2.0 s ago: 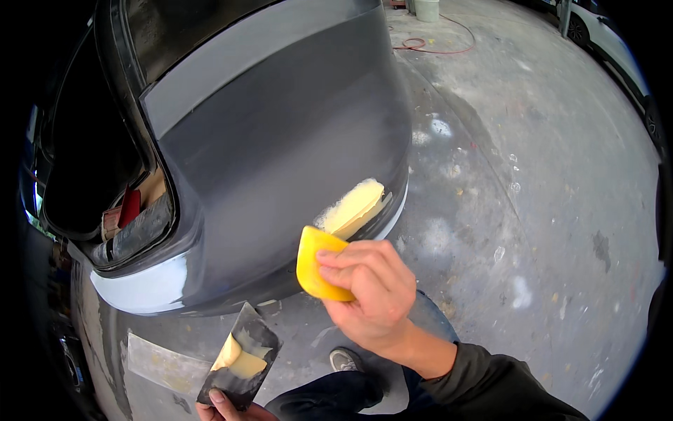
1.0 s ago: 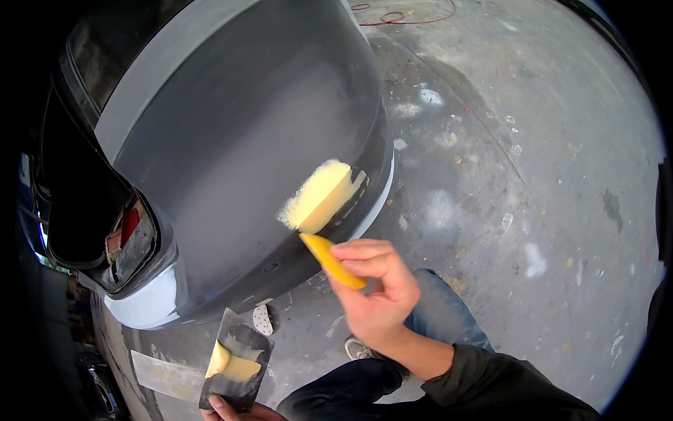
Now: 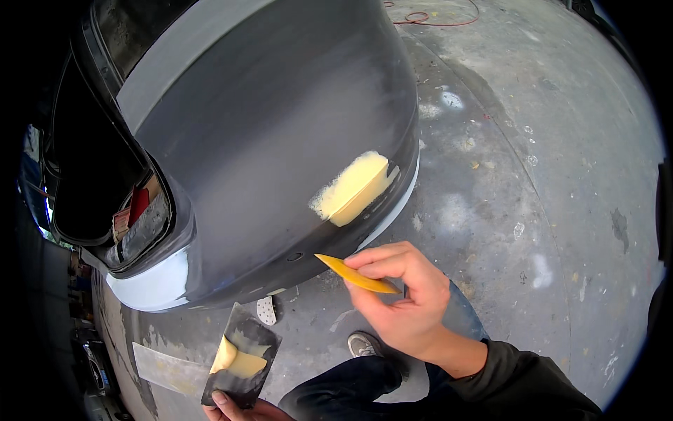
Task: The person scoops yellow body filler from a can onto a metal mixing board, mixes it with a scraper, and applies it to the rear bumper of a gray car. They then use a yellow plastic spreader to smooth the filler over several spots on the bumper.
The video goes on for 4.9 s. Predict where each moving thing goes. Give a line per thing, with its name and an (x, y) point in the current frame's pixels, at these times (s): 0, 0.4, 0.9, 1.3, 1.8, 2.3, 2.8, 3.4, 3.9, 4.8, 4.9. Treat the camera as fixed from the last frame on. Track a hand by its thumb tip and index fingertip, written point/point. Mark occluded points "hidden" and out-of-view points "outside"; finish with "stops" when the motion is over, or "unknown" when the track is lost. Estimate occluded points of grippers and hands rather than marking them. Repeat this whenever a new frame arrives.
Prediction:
yellow plastic spreader: (355, 275) (414, 193) (344, 256) (397, 290) (424, 303) (400, 320) (372, 324) (352, 362) (304, 298) (308, 298) (311, 303)
metal mixing board and scraper with yellow filler: (241, 358) (243, 360) (241, 362) (235, 372) (259, 387) outside outside (220, 396) (208, 384) (204, 381) (203, 381)
left hand: (217, 393)/(216, 388) (217, 396)/(212, 386) (218, 398)/(216, 393) (213, 404)/(208, 397) (242, 417)/(237, 409) outside outside (201, 403)/(206, 402) (187, 395)/(189, 391) stops
right hand: (354, 278)/(371, 272) (405, 201)/(426, 199) (348, 258)/(369, 259) (394, 288)/(403, 280) (422, 297)/(427, 291) (401, 313)/(400, 305) (372, 319)/(376, 306) (349, 361)/(357, 359) (313, 304)/(307, 312) (318, 304)/(312, 310) (320, 307)/(315, 314)

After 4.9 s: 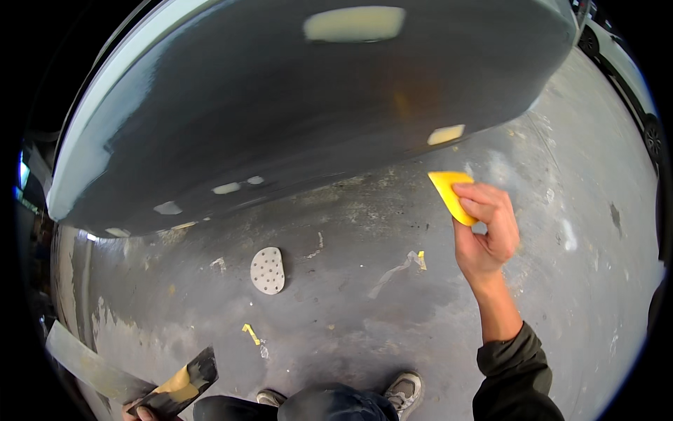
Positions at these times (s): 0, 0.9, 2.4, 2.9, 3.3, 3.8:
yellow plastic spreader: (452, 195) (250, 255) (337, 198) (341, 218) (340, 192) (349, 267)
metal mixing board and scraper with yellow filler: (177, 387) (170, 391) (160, 376) (163, 379) (162, 378) (169, 382)
left hand: (141, 410)/(144, 402) (137, 413)/(128, 407) (125, 399)/(123, 387) (129, 398)/(129, 390) (125, 397)/(127, 391) (133, 400)/(135, 394)
right hand: (460, 205)/(468, 207) (278, 262)/(294, 264) (356, 184)/(364, 189) (359, 212)/(364, 211) (355, 178)/(360, 180) (361, 263)/(367, 256)

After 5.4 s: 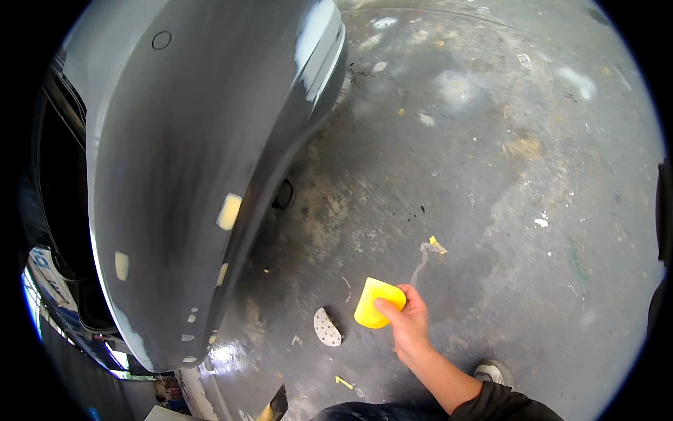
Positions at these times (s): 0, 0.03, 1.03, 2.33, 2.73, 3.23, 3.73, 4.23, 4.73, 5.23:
yellow plastic spreader: (379, 303) (383, 302) (393, 289) (270, 379) (272, 379) (283, 386) (252, 403) (241, 405) (218, 411) (256, 400)
metal mixing board and scraper with yellow filler: (272, 407) (273, 406) outside (224, 409) (214, 416) (214, 413) (214, 412) stops
left hand: outside outside outside outside outside outside/(195, 419) (195, 420)/(199, 418) (199, 416)/(205, 416) stops
right hand: (378, 301)/(389, 291) (381, 300)/(391, 291) (394, 286)/(402, 273) (268, 378)/(272, 372) (270, 378)/(275, 370) (282, 390)/(286, 386) (259, 404)/(252, 408) (249, 407)/(240, 410) (225, 420)/(218, 419) (256, 401)/(256, 394)

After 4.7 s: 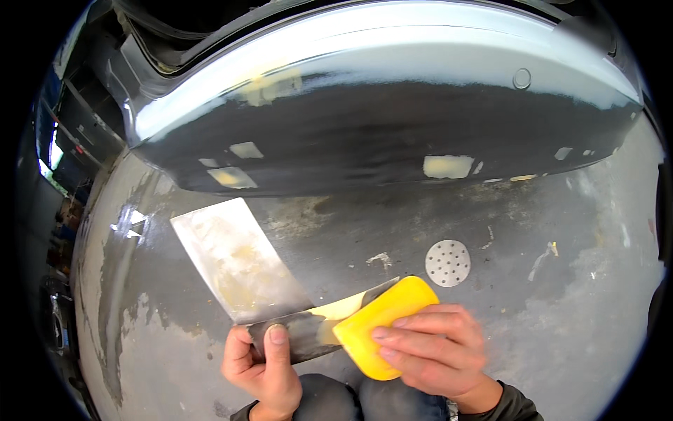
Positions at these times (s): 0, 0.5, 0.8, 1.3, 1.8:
yellow plastic spreader: (385, 326) (429, 313) (464, 279) (406, 263) (201, 285)
metal mixing board and scraper with yellow filler: (318, 326) (293, 314) (240, 339) (197, 299) (196, 277)
left hand: (270, 331)/(273, 341) (233, 325)/(243, 326) (187, 353)/(198, 355) (169, 305)/(175, 312) (173, 271)/(177, 276)
right hand: (395, 352)/(388, 349) (430, 316)/(439, 302) (473, 273)/(468, 261) (412, 267)/(423, 247) (197, 305)/(190, 299)

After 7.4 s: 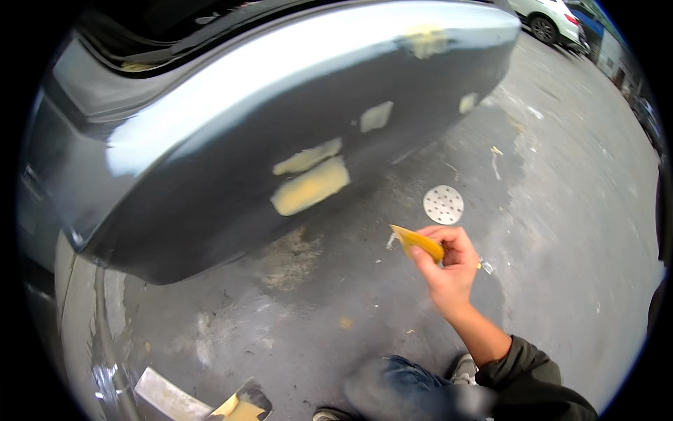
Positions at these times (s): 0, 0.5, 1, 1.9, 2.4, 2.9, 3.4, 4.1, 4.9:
yellow plastic spreader: (419, 243) (359, 285) (294, 374) (316, 376) (308, 352) (321, 342) (351, 335) (349, 331) (339, 352)
metal mixing board and scraper with yellow filler: hidden (259, 393) (261, 404) (251, 403) (272, 396) (273, 392) (257, 377) (273, 377) (246, 385)
right hand: (418, 248)/(430, 241) (362, 286)/(376, 270) (303, 380)/(312, 363) (320, 375)/(325, 364) (314, 351)/(326, 338) (329, 338)/(335, 325) (356, 329)/(361, 320) (355, 327)/(362, 314) (346, 354)/(346, 352)

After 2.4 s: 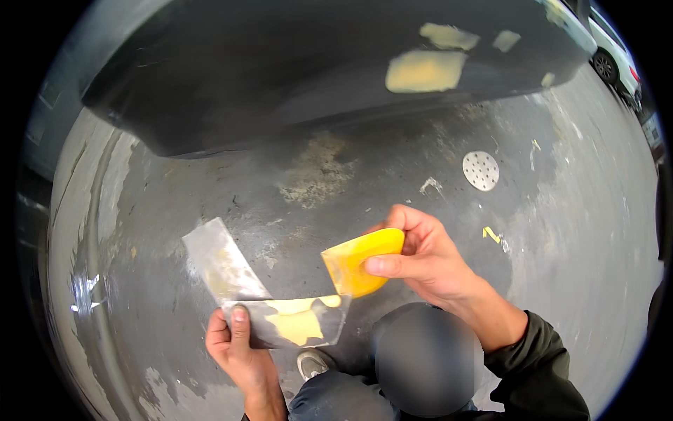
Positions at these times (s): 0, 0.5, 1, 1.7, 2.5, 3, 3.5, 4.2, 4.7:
yellow plastic spreader: (361, 261) (381, 250) (395, 258) (398, 250) (380, 274) (426, 259) outside hidden (67, 283)
metal mixing board and scraper with yellow filler: (284, 321) (285, 316) (271, 293) (290, 296) (252, 304) (177, 358) hidden hidden (38, 201)
left hand: (236, 308)/(244, 315) (230, 306)/(238, 305) (217, 294)/(229, 298) (239, 291)/(250, 295) (212, 311)/(221, 314) (134, 356)/(143, 365) unknown
right hand: (371, 260)/(386, 247) (394, 246)/(399, 233) (403, 252)/(407, 243) (408, 247)/(416, 234) (386, 279)/(391, 274) (427, 253)/(436, 239) outside unknown

